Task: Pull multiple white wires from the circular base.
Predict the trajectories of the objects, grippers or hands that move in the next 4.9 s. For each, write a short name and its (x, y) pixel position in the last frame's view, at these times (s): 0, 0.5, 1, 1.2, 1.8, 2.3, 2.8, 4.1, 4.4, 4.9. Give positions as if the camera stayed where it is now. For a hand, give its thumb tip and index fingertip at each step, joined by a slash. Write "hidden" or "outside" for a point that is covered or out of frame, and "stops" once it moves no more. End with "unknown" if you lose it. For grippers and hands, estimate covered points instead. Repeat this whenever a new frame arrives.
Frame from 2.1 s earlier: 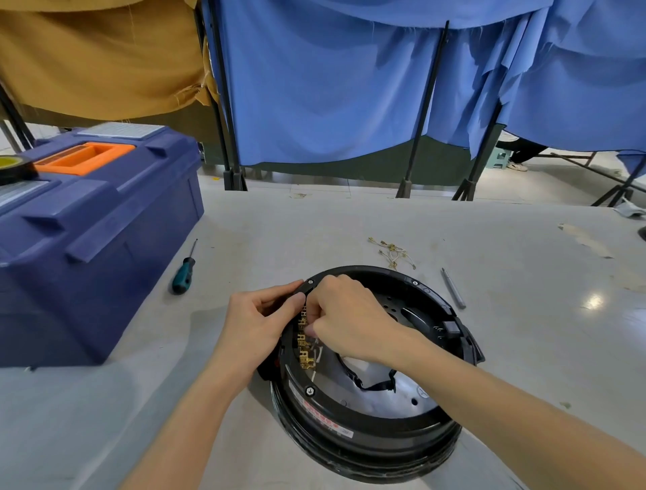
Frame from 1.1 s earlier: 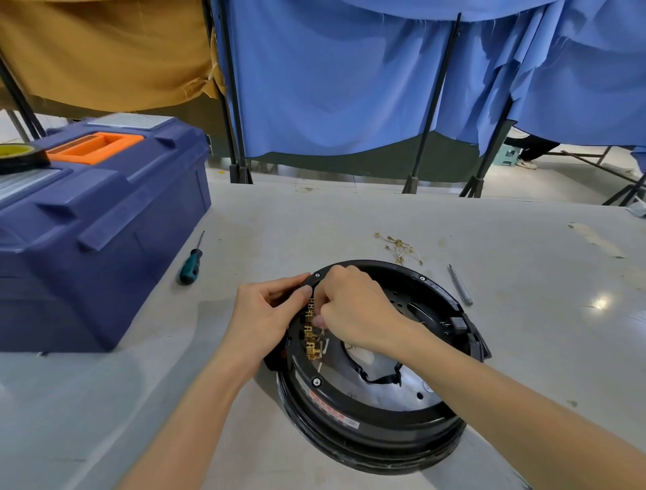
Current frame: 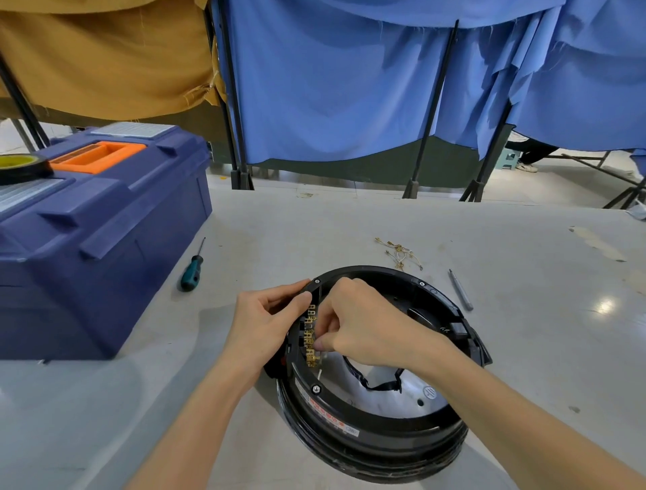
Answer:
white wires with brass terminals: (316, 347) (316, 347) (314, 348) (312, 347) (308, 349) (312, 352) (313, 359) (328, 339) (334, 332) (400, 287)
right hand: (315, 342)/(316, 345) (321, 336)/(318, 342) (314, 332)/(318, 333) (317, 339)/(320, 345) (317, 333)/(326, 338) (324, 340)/(330, 349) (312, 364)/(317, 358) (341, 341)/(355, 345) (331, 329)/(342, 338) (381, 276)/(390, 289)

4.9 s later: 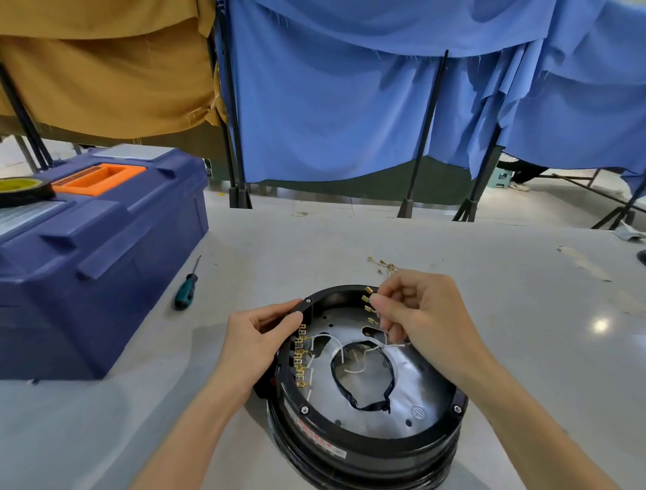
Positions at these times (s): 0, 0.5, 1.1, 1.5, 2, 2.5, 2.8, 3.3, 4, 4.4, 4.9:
round black appliance base: (364, 389) (366, 390) (366, 388) (366, 388) (366, 376) (366, 378) (362, 384) (364, 386) (362, 391) stops
white wires with brass terminals: (376, 315) (385, 303) (380, 283) (457, 206) (386, 262) (387, 267) stops
left hand: (301, 314)/(305, 300) (302, 315)/(305, 302) (385, 300)/(379, 284) (334, 280)/(337, 267) (318, 293)/(323, 284) (318, 293)/(321, 284) (307, 307)/(310, 290) (300, 317)/(304, 302) stops
right hand: (370, 298)/(378, 310) (386, 277)/(391, 287) (382, 260)/(386, 269) (445, 210)/(446, 214) (385, 258)/(384, 262) (402, 255)/(394, 255) (344, 301)/(341, 302) (306, 340)/(309, 342) (321, 334)/(327, 330) (323, 333)/(317, 335) (312, 338)/(315, 334)

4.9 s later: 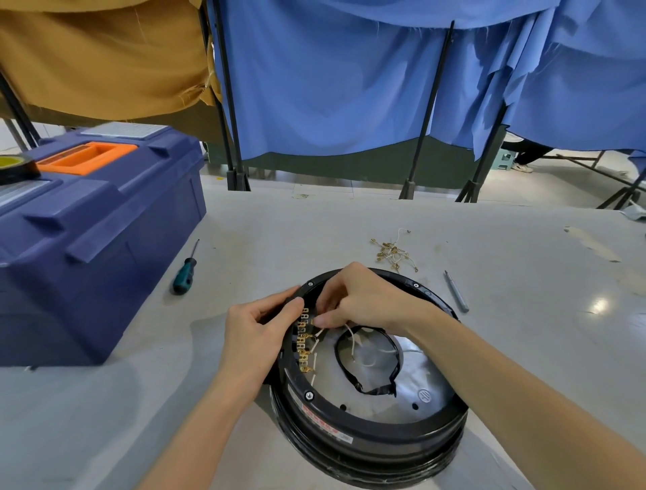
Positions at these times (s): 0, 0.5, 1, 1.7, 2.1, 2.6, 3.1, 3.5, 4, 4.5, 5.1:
white wires with brass terminals: (346, 333) (320, 348) (317, 350) (321, 347) (318, 356) (313, 359) (314, 360) (314, 362) (315, 359) (318, 359) (324, 355)
right hand: (316, 321)/(318, 317) (307, 337)/(309, 338) (318, 326)/(321, 327) (317, 340)/(320, 339) (305, 350)/(305, 347) (306, 343)/(310, 339) (310, 336)/(312, 334) (311, 341)/(311, 335) (316, 337)/(313, 332) (312, 353)/(317, 355) (303, 373)/(306, 369)

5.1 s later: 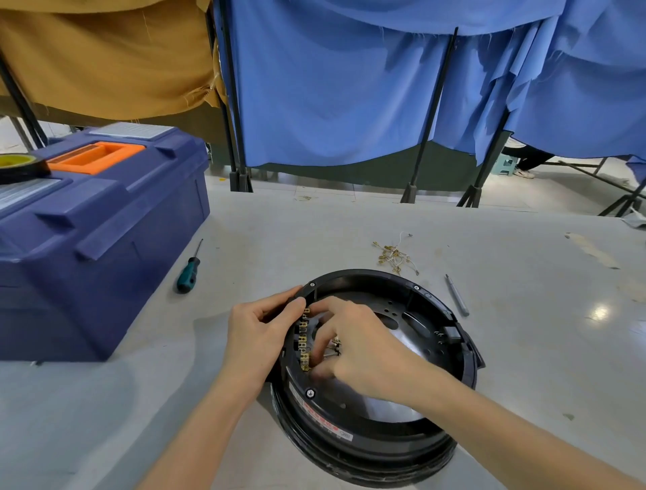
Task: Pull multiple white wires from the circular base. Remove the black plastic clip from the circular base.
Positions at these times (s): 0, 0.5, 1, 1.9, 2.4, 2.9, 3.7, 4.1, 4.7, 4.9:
round black appliance base: (371, 377) (371, 376) (372, 375) (370, 374) (374, 358) (374, 358) (375, 351) (373, 357) (358, 360) (350, 359)
white wires with brass terminals: (325, 356) (326, 357) (325, 356) (372, 295) (378, 282) (391, 251) (384, 248) (391, 245) stops
left hand: (302, 301)/(306, 289) (303, 300)/(306, 285) (302, 300)/(306, 288) (307, 293)/(308, 285) (357, 253)/(363, 243) (368, 220)/(360, 213) (327, 267)/(337, 261) (324, 268)/(336, 262) (306, 273)/(318, 265) (298, 272)/(312, 265)
right hand: (305, 373)/(308, 369) (311, 367)/(313, 370) (309, 369)/(318, 369) (370, 272)/(367, 266) (372, 261)/(389, 258) (402, 246)/(401, 243) (407, 248)/(405, 246) (392, 249)/(390, 264) (389, 284)/(380, 273) (392, 282)/(380, 271)

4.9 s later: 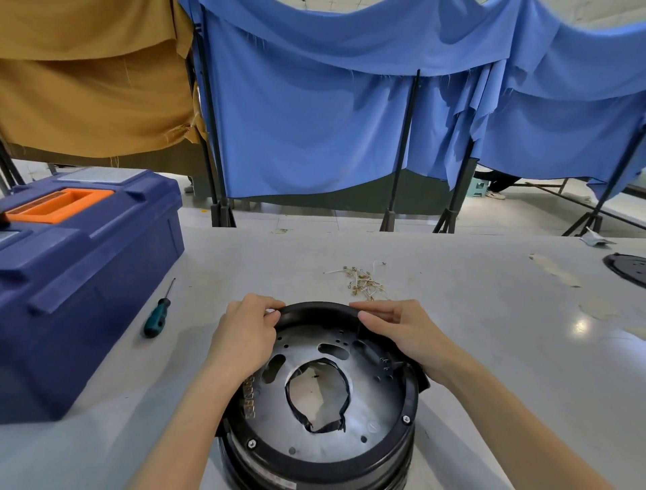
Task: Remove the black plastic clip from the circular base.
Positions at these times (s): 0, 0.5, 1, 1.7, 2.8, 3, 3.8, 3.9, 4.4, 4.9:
round black appliance base: (319, 399) (283, 403) (279, 412) (281, 414) (279, 407) (279, 407) (285, 399) (284, 399) (287, 401) (313, 408)
small black plastic clip: (393, 360) (393, 360) (363, 371) (362, 371) (336, 315) (343, 307) (387, 306) (384, 307) (388, 314) hidden
left hand: (267, 310)/(282, 302) (366, 342)/(349, 360) (367, 349)/(359, 376) (380, 358)/(366, 385) (353, 294)/(352, 323) (330, 277)/(359, 319) (273, 299)/(264, 290) (272, 301)/(264, 296) (272, 301)/(268, 301) (289, 306)/(290, 308)
right hand: (360, 315)/(349, 305) (341, 313)/(329, 310) (342, 315)/(321, 304) (340, 321)/(323, 314) (342, 301)/(329, 304) (338, 323)/(331, 290) (384, 311)/(390, 310) (380, 314)/(392, 316) (380, 321)/(404, 328) (347, 328)/(338, 314)

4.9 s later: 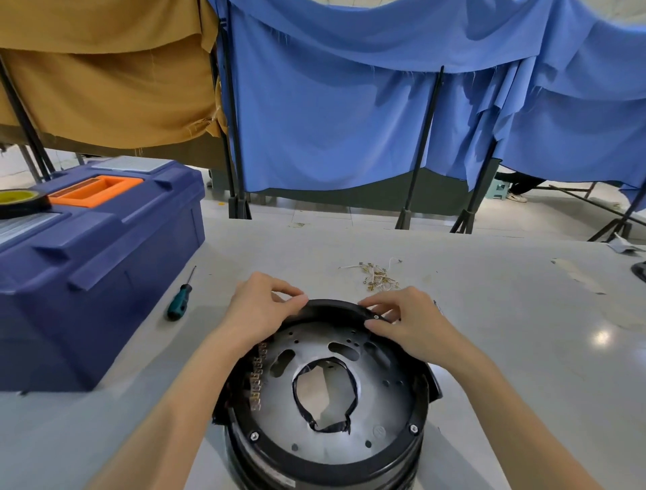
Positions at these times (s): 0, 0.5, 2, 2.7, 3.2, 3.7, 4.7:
round black appliance base: (327, 397) (383, 400) (335, 380) (340, 374) (332, 381) (321, 389) (300, 390)
left hand: (307, 296)/(307, 299) (312, 321)/(318, 315) (306, 305)/(289, 272) (316, 310)/(296, 288) (319, 305)/(311, 276) (353, 315)/(339, 298) (357, 313)/(345, 317)
right hand: (363, 321)/(354, 307) (415, 315)/(397, 301) (395, 340)/(401, 309) (403, 322)/(390, 307) (374, 332)/(377, 290) (369, 305)/(365, 296) (364, 303)/(358, 308)

